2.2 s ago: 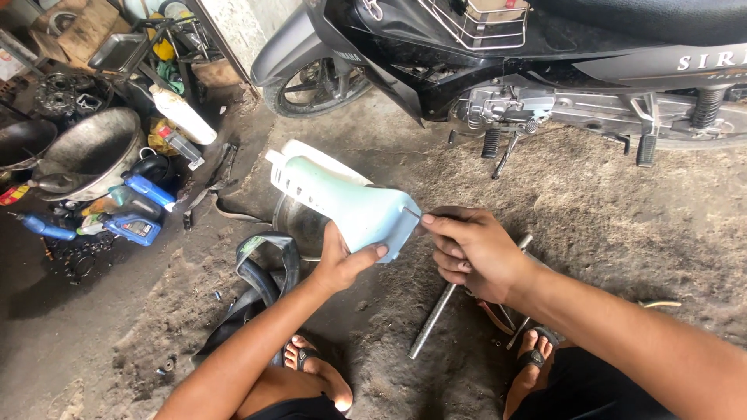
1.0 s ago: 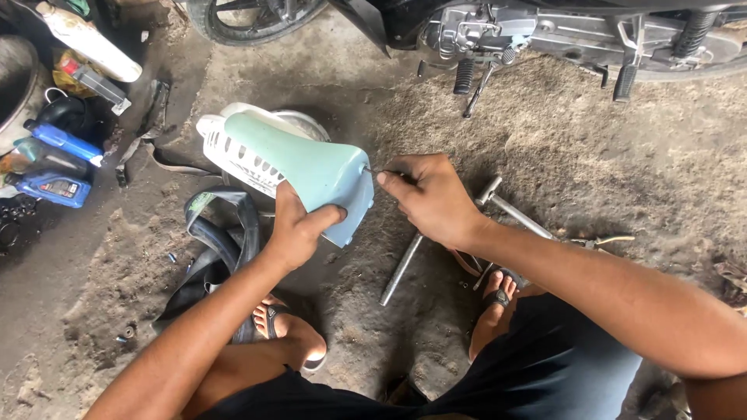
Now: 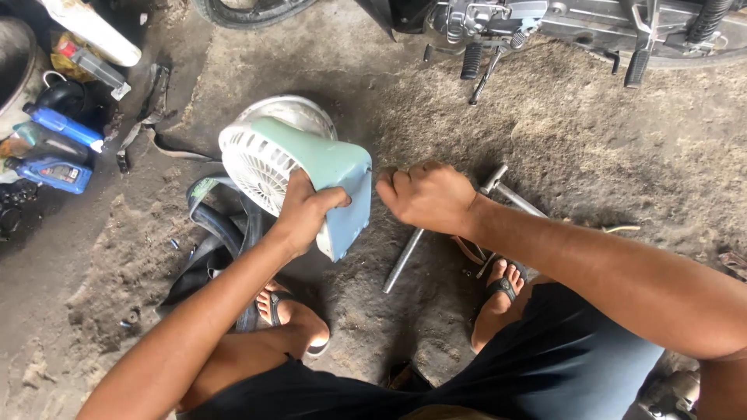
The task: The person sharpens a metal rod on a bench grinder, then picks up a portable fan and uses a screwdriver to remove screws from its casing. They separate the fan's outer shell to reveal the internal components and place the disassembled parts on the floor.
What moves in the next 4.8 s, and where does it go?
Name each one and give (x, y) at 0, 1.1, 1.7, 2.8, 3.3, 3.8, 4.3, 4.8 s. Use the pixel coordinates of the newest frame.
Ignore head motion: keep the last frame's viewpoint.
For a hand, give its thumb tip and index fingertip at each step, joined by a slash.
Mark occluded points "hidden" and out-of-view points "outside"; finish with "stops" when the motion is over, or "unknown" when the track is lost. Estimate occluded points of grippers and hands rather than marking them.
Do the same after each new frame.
white and mint portable fan: (296, 175) (303, 195) (298, 182) (290, 172) (297, 185) (298, 179) (290, 176) (282, 163)
small thin screwdriver: (378, 174) (381, 194) (390, 199) (374, 173) (378, 177) (382, 189) (376, 192) (371, 180)
left hand: (352, 202)/(346, 193) (354, 212)/(347, 206) (353, 219)/(352, 208) (343, 206)/(338, 183) (347, 209)/(342, 193) (344, 213)/(341, 197) (340, 217)/(337, 196) (338, 212)/(331, 187)
right hand: (398, 181)/(392, 178) (403, 208)/(389, 195) (404, 215)/(408, 219) (381, 179)/(385, 180) (386, 189)/(395, 197) (389, 199)/(393, 209) (379, 200)/(382, 206) (379, 193)/(386, 199)

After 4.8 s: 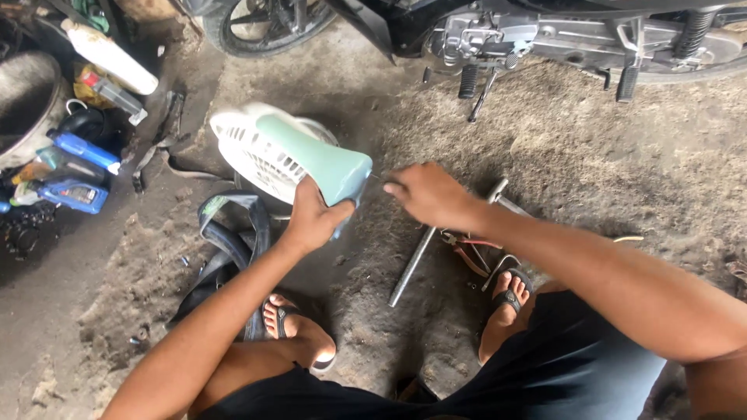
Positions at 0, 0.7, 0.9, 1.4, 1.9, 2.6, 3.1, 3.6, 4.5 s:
white and mint portable fan: (296, 161) (303, 149) (305, 150) (308, 152) (307, 153) (305, 161) (303, 169) (305, 179) (333, 214)
small thin screwdriver: (383, 180) (397, 189) (397, 190) (395, 193) (392, 194) (390, 198) (386, 200) (383, 207) hidden
left hand: (350, 210)/(343, 185) (355, 213)/(354, 189) (355, 212)/(353, 189) (352, 215)/(352, 191) (351, 215)/(350, 191) (350, 219)/(348, 194) (346, 224)/(345, 197) (342, 230)/(342, 203) (320, 224)/(325, 195)
right hand: (391, 192)/(398, 199) (399, 206)/(404, 199) (398, 202)/(401, 197) (395, 205)/(403, 200) (393, 208)/(402, 202) (393, 212)/(402, 207) (387, 218)/(395, 209) (382, 219)/(387, 212) (368, 233)/(382, 219)

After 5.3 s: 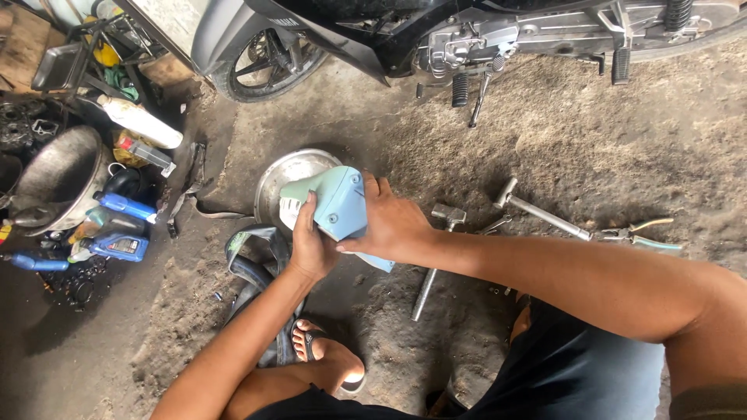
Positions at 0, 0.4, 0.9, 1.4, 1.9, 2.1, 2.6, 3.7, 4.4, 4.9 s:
white and mint portable fan: (330, 204) (328, 205) (322, 206) (327, 193) (336, 181) (336, 181) (330, 187) (326, 170) (353, 186) (358, 200)
small thin screwdriver: (361, 192) (369, 190) (377, 179) (387, 159) (378, 159) (378, 157) (388, 160) hidden (394, 166) (406, 181)
left hand: (306, 192)/(335, 186) (306, 186)/(340, 179) (314, 175)/(333, 188) (317, 182)/(340, 170) (311, 192)/(336, 165) (310, 192)/(333, 164) (319, 187)/(338, 165) (251, 196)/(288, 168) (292, 190)/(305, 199) (303, 168)/(329, 178)
right hand: (343, 244)/(369, 177) (351, 239)/(371, 176) (361, 235)/(369, 163) (382, 218)/(371, 138) (381, 218)/(361, 137) (380, 216)/(362, 133) (392, 218)/(361, 123) (354, 169)/(354, 193) (367, 192)/(385, 187) (378, 208)/(383, 180)

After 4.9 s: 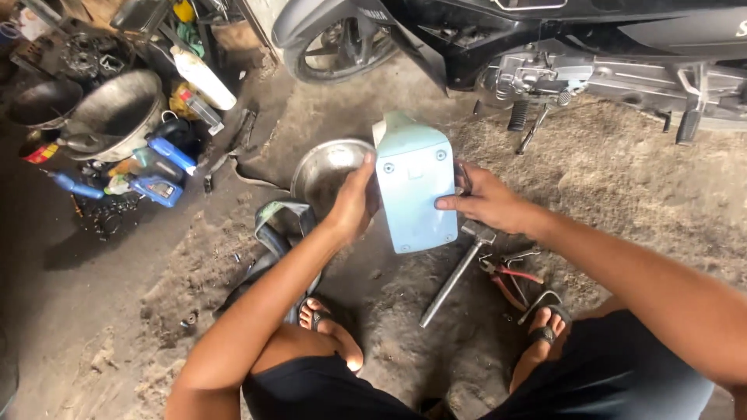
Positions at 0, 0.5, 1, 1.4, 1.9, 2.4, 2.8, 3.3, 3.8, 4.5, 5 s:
white and mint portable fan: (414, 187) (405, 153) (384, 176) (386, 172) (369, 155) (344, 152) (334, 155) (343, 145) stops
small thin screwdriver: (465, 176) (464, 142) hidden hidden hidden (428, 178) (445, 194) (462, 196) (461, 206) (456, 195) (454, 197)
left hand: (371, 145)/(389, 161) (383, 141)/(392, 162) (324, 132)/(352, 140) (319, 224)/(345, 233) (357, 289)/(361, 247) (353, 291)/(350, 264) (302, 285)/(321, 263) (293, 255)/(310, 246) (287, 249)/(307, 244) (294, 250)/(315, 244) (289, 249)/(309, 242)
right hand: (433, 198)/(440, 173) (433, 163)/(445, 161) (397, 208)/(409, 176) (401, 253)/(391, 225) (408, 239)/(404, 213) (422, 221)/(437, 175) (411, 223)/(420, 202) (426, 218)/(438, 185) (422, 226)/(437, 182) (439, 201)/(438, 181) (442, 204)/(440, 179)

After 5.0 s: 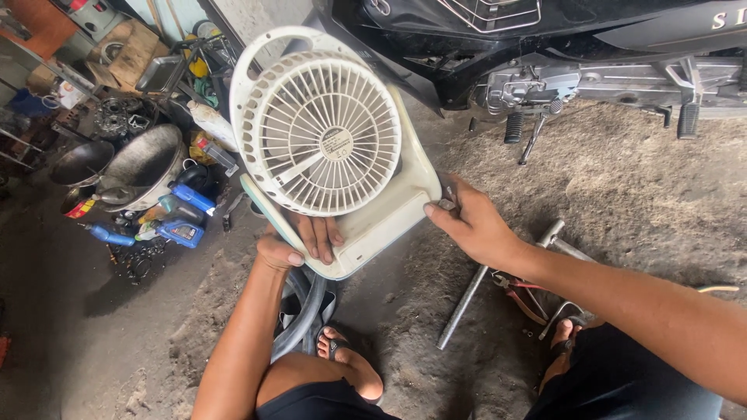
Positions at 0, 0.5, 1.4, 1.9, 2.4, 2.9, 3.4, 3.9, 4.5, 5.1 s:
white and mint portable fan: (333, 157) (342, 161) (343, 156) (360, 190) (361, 200) (354, 210) (343, 212) (347, 211) (336, 195) (334, 188)
small thin screwdriver: (447, 198) (430, 203) (434, 198) (448, 197) (435, 198) hidden hidden hidden (430, 208) (425, 197)
left hand: (292, 263)/(311, 255) (310, 271)/(327, 263) (322, 270)/(338, 259) (322, 194)/(335, 190) (291, 170)/(332, 155) (387, 156)/(398, 167) (386, 144)/(391, 169) (394, 149)/(400, 169) (377, 131)/(367, 131) (375, 126)/(365, 124)
right hand: (435, 206)/(432, 182) (377, 234)/(433, 173) (376, 236)/(432, 166) (422, 194)/(430, 218) (416, 214)/(431, 232) (402, 237)/(429, 179) (395, 240)/(411, 191) (419, 239)/(416, 202) (422, 217)/(426, 202) (417, 205)/(424, 200)

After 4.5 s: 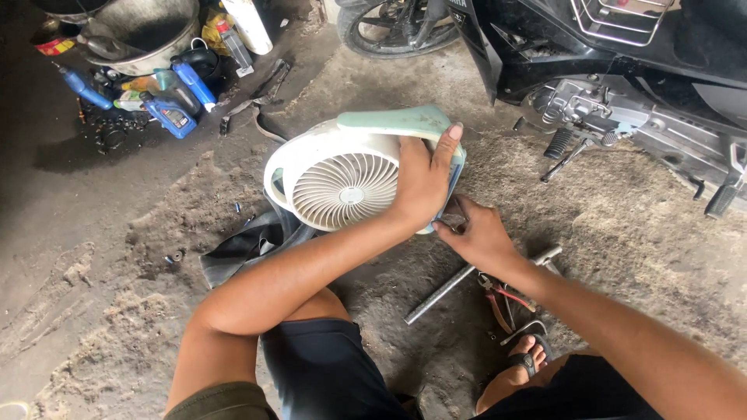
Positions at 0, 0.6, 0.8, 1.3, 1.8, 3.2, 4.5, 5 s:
white and mint portable fan: (366, 173) (368, 164) (368, 165) (365, 167) (397, 169) (406, 181) (386, 171) (406, 182)
small thin screwdriver: (451, 222) (454, 210) (453, 212) (451, 212) (473, 214) (413, 224) (406, 217) (423, 221)
left hand: (456, 128)/(433, 121) (451, 120)/(431, 112) (453, 122)/(431, 110) (450, 124)/(432, 117) (406, 134)/(402, 145) (386, 150)/(394, 151) (397, 160)/(392, 147) (386, 147)/(391, 142)
right hand: (440, 227)/(448, 214) (442, 214)/(451, 213) (443, 214)/(451, 214) (440, 216)/(448, 216) (469, 229)/(462, 220) (421, 237)/(414, 236) (415, 238)/(415, 225) (433, 240)/(438, 231)

